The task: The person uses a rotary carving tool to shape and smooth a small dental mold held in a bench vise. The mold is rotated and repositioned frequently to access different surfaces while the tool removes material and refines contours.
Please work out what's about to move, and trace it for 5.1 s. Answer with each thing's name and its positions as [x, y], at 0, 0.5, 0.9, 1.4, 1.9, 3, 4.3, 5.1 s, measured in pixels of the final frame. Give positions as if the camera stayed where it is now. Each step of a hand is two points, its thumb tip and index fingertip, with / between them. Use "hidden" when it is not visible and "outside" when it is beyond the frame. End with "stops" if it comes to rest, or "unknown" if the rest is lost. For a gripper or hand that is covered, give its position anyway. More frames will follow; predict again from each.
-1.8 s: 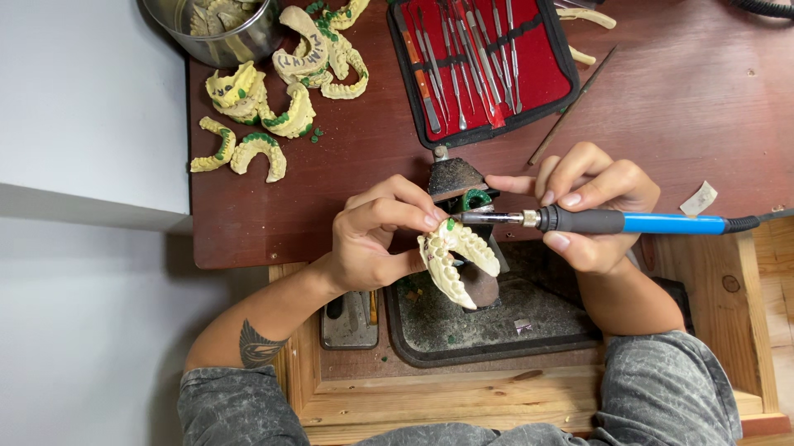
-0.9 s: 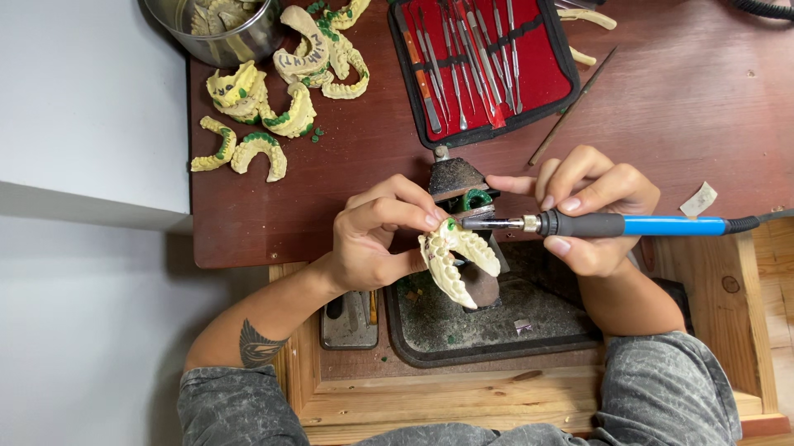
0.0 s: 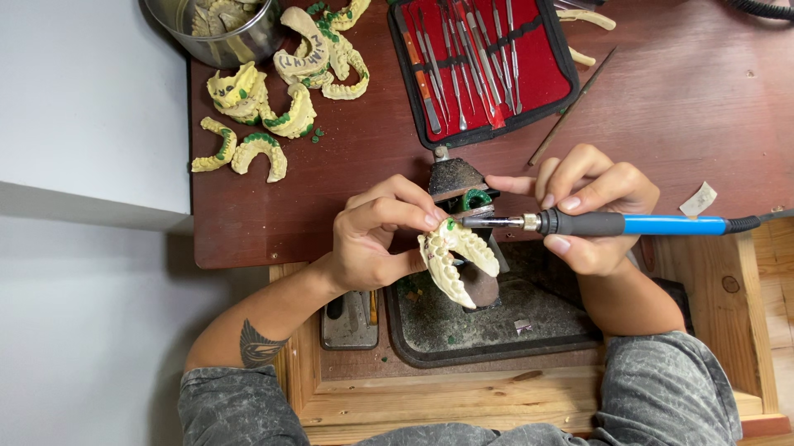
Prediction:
cream dental mold with green wax spot: [453, 249] [441, 237] [440, 233] [443, 236] [444, 234] [445, 234] [449, 244] [448, 248]
blue-handled soldering iron: [608, 224] [637, 174] [634, 170] [629, 168] [632, 167] [632, 165] [612, 208] [611, 213]
left hand: [442, 255]/[433, 226] [424, 245]/[431, 207] [430, 232]/[437, 196] [432, 236]/[440, 201] [432, 233]/[439, 198] [427, 238]/[436, 199] [437, 250]/[438, 215] [440, 251]/[436, 224]
right hand: [554, 237]/[574, 212] [589, 182]/[601, 159] [586, 180]/[598, 159] [580, 178]/[592, 154] [582, 175]/[594, 154] [583, 172]/[593, 152] [563, 224]/[576, 194] [560, 228]/[576, 199]

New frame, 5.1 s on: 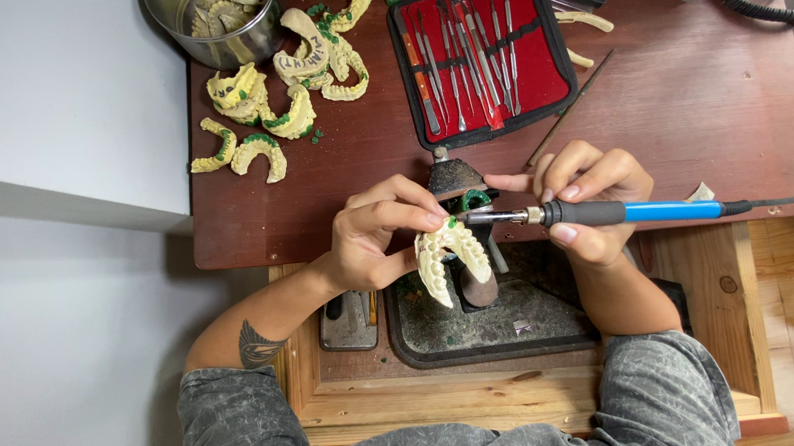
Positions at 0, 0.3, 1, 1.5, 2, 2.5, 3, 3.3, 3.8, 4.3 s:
cream dental mold with green wax spot: [447, 248] [447, 248] [447, 248] [446, 249] [446, 249] [447, 248] [437, 241] [432, 229] [434, 228] [438, 232]
blue-handled soldering iron: [608, 213] [607, 213] [608, 213] [608, 212] [607, 212] [609, 212] [635, 186] [635, 168] stops
left hand: [438, 251]/[434, 224] [439, 251]/[434, 227] [438, 251]/[434, 227] [440, 251]/[433, 227] [439, 251]/[433, 227] [441, 251]/[435, 227] [425, 244]/[435, 212] [429, 234]/[435, 191] [425, 224]/[434, 187] [422, 237]/[435, 203]
right hand: [558, 228]/[574, 199] [555, 226]/[572, 201] [556, 228]/[572, 200] [556, 225]/[574, 200] [556, 224]/[574, 198] [556, 227]/[574, 198] [591, 196]/[604, 168] [590, 176]/[598, 154] stops

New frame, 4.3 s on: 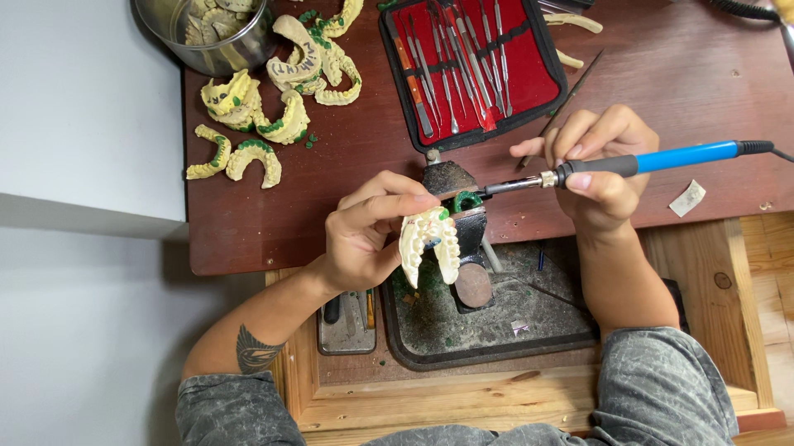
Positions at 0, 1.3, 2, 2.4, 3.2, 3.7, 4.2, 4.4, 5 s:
blue-handled soldering iron: [620, 166] [620, 164] [620, 165] [620, 166] [608, 214] stops
right hand: [575, 177]/[584, 156] [573, 174]/[582, 155] [571, 175]/[582, 154] [573, 176]/[584, 156] [559, 228]/[574, 202] stops

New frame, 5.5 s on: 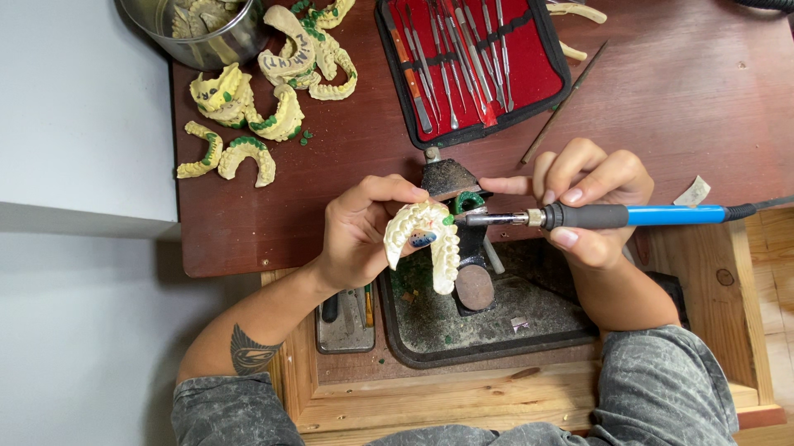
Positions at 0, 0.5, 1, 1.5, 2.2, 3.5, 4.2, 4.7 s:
cream dental mold with green wax spot: [424, 232] [424, 233] [423, 233] [423, 232] [412, 221] stops
blue-handled soldering iron: [612, 216] [611, 215] [610, 215] [612, 214] [631, 178] [624, 173] [601, 213] [598, 214]
left hand: [420, 240]/[418, 197] [421, 240]/[417, 199] [423, 242]/[419, 201] [420, 244]/[419, 200] [413, 220]/[424, 187] stops
right hand: [558, 230]/[578, 203] [558, 229]/[577, 201] [556, 229]/[575, 202] [561, 229]/[579, 201] [587, 188]/[596, 164] [577, 182]/[585, 158] [552, 229]/[568, 203] [550, 232]/[565, 203]

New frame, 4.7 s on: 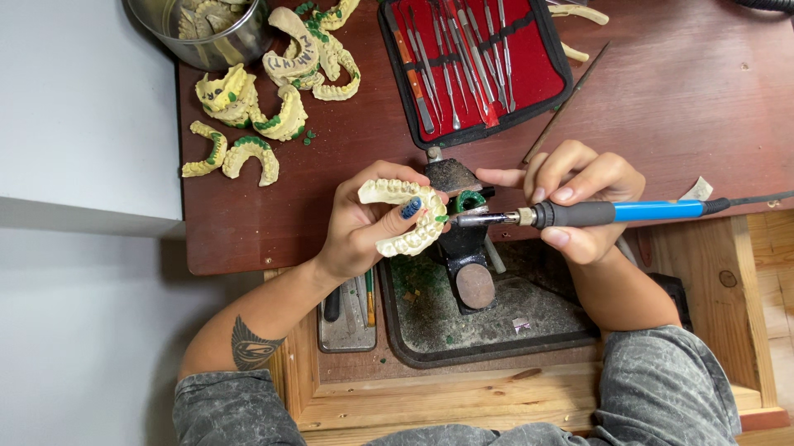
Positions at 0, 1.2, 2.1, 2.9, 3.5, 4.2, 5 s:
cream dental mold with green wax spot: [413, 217] [413, 217] [413, 217] [413, 217] [410, 220] [424, 232] [430, 231]
blue-handled soldering iron: [599, 213] [598, 212] [601, 210] [600, 211] [639, 164] [631, 164] [630, 163]
left hand: [418, 214]/[424, 187] [418, 213]/[424, 187] [417, 213]/[423, 187] [420, 213]/[423, 186] [409, 214]/[405, 162] [415, 225]/[421, 182] [416, 228]/[421, 214]
right hand: [551, 231]/[566, 202] [551, 230]/[565, 201] [555, 226]/[569, 198] [553, 227]/[567, 198] [588, 177]/[599, 150] [578, 178]/[587, 153] [577, 176]/[585, 151]

